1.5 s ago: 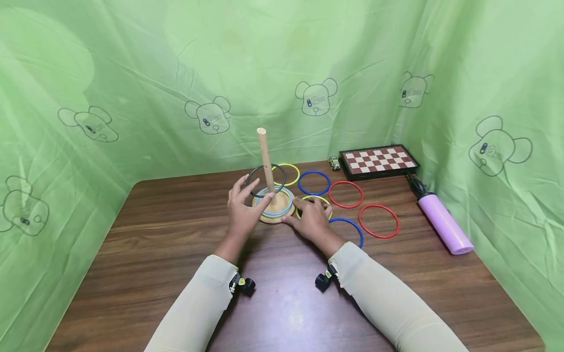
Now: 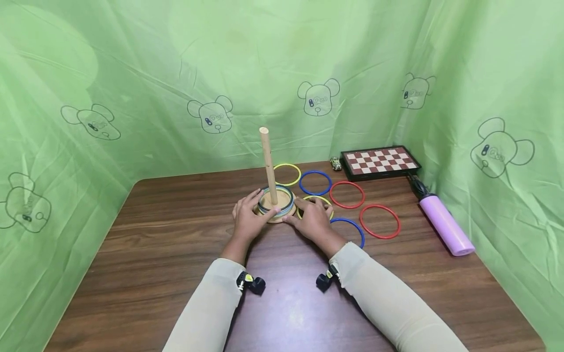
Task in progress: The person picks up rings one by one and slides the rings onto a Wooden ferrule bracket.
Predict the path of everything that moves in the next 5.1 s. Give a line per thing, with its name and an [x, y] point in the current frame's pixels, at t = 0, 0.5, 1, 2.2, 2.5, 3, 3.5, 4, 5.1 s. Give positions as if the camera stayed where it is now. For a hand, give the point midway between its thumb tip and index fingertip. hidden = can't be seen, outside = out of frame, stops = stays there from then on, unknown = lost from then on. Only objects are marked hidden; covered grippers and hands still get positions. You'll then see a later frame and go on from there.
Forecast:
yellow ring: [315, 209] [315, 209] [315, 209] [315, 209] [315, 209] [314, 209] [314, 209] [315, 207] [305, 168]
left hand: [268, 200] [270, 202] [266, 205] [263, 210] stops
right hand: [287, 208] [287, 208] [286, 208] [309, 209] [309, 211] [309, 213] [309, 214] [310, 212] [301, 167]

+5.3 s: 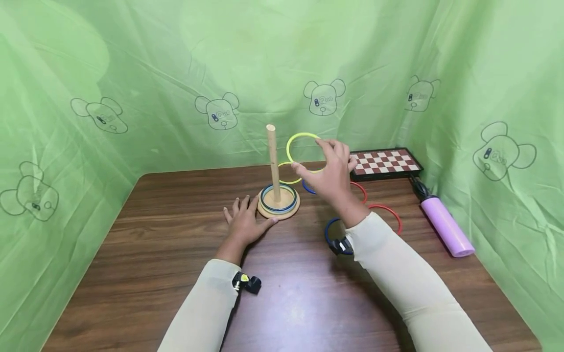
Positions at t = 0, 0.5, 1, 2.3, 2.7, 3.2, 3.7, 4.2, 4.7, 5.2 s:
yellow ring: [307, 153] [286, 133] [277, 162] [278, 195] stops
right hand: [302, 151] [280, 132] [273, 159] [274, 191] [273, 194] [276, 185] [293, 170] [300, 172] [297, 176] [293, 179]

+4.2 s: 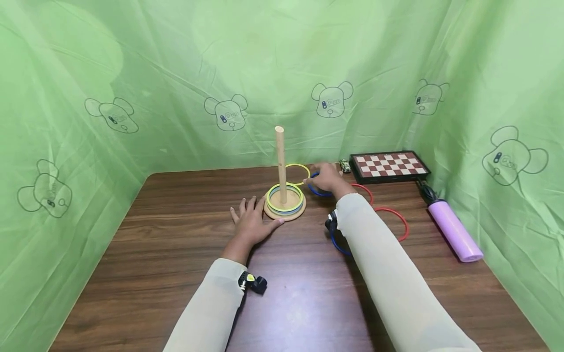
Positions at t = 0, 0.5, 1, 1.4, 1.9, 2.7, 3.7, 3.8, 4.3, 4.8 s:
yellow ring: [295, 174] [295, 174] [295, 174] [295, 174] [295, 174] [294, 174] [299, 167] [300, 166] [302, 166] [303, 157]
right hand: [306, 173] [303, 177] [300, 180] [297, 179] [297, 178] [299, 178] [304, 170] [304, 169] [305, 169] [308, 160]

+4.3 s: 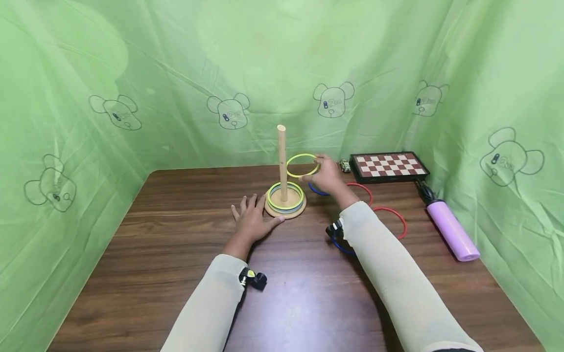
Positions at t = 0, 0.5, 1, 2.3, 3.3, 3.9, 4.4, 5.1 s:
yellow ring: [303, 165] [304, 157] [310, 135] [285, 163] [287, 189] [288, 188] [287, 188] [288, 183]
right hand: [306, 168] [309, 160] [313, 141] [290, 170] [295, 187] [294, 189] stops

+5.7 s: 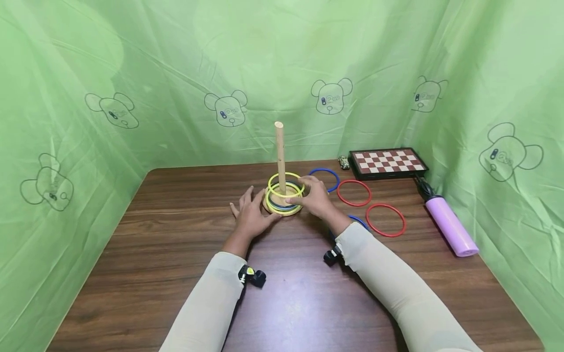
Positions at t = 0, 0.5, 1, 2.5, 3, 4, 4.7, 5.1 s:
right hand: [292, 189] [291, 196] [291, 200] [290, 196] [291, 195] [320, 205] [343, 225] [347, 233]

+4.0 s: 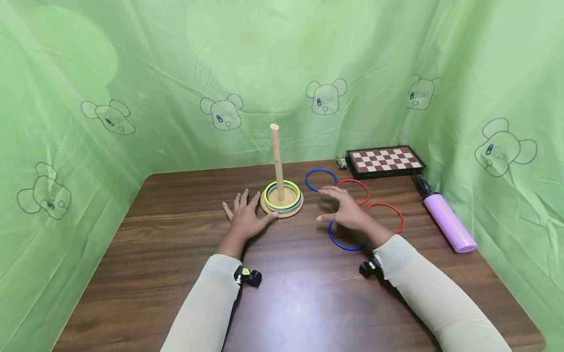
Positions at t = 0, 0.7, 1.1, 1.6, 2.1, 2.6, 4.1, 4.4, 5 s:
dark blue ring: [348, 233] [348, 233] [348, 233] [348, 231] [348, 231] [345, 225] [304, 155] [294, 139] [279, 149]
right hand: [318, 206] [341, 225] [346, 232] [349, 236] [348, 237] [344, 230] [300, 159] [291, 145] [277, 151]

